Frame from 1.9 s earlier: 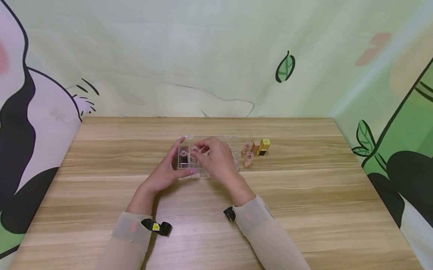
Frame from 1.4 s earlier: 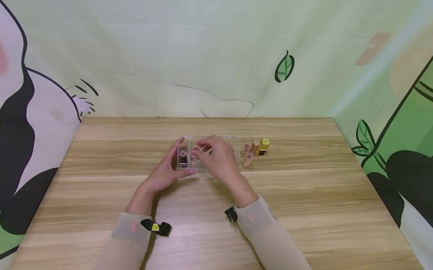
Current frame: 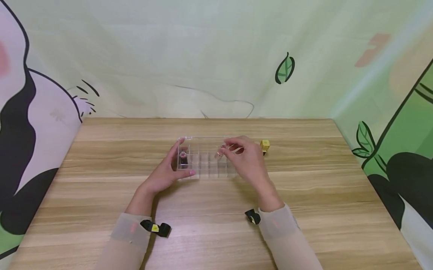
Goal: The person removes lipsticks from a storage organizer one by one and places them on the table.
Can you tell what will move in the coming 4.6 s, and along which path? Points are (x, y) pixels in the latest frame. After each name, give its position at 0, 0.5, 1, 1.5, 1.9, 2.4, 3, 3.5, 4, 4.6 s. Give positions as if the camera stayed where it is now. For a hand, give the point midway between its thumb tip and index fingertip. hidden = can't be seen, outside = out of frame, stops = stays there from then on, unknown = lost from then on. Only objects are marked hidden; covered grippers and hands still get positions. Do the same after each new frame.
gold lipstick with clear cap: (221, 151) (229, 149) (236, 147) (245, 147) (252, 146) (260, 146) (262, 149) (260, 153) (258, 160) (257, 160)
right hand: (219, 145) (229, 142) (236, 140) (245, 138) (252, 137) (259, 138) (258, 143) (256, 148) (254, 153) (253, 154)

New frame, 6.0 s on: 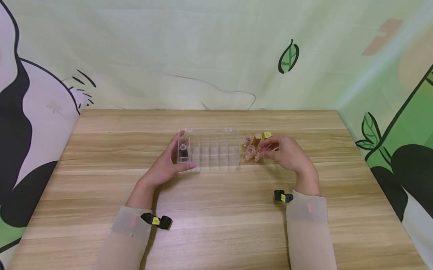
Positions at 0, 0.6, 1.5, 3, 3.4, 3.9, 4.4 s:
right hand: (256, 148) (255, 148) (250, 143) (220, 150) (212, 150) (200, 149) (191, 149)

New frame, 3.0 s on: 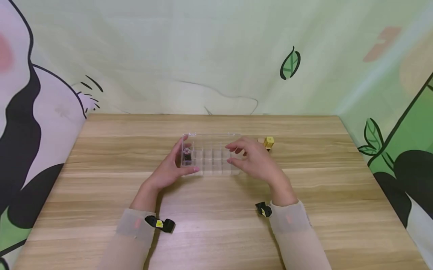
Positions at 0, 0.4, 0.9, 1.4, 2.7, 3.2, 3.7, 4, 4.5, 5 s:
right hand: (223, 153) (215, 153) (204, 153) (195, 152) (185, 152) (185, 152) (186, 150) (186, 149) (187, 146) (188, 143)

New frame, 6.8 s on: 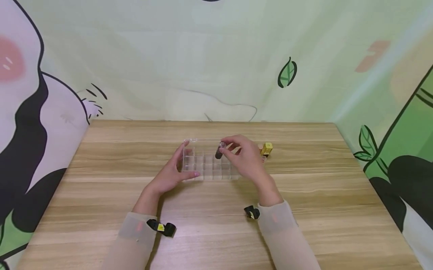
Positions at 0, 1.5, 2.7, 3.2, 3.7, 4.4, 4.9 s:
black lipstick with clear cap: (220, 151) (243, 147) (259, 146) (264, 145) (270, 146) (275, 152) (272, 157)
right hand: (218, 145) (239, 139) (256, 139) (260, 138) (265, 139) (271, 145) (268, 151)

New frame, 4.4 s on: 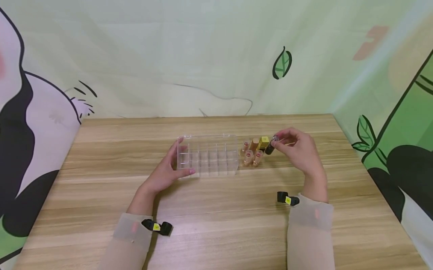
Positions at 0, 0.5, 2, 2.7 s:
black lipstick with clear cap: (271, 146) (269, 152) (266, 158) (266, 158)
right hand: (267, 140) (264, 146) (261, 152) (262, 152)

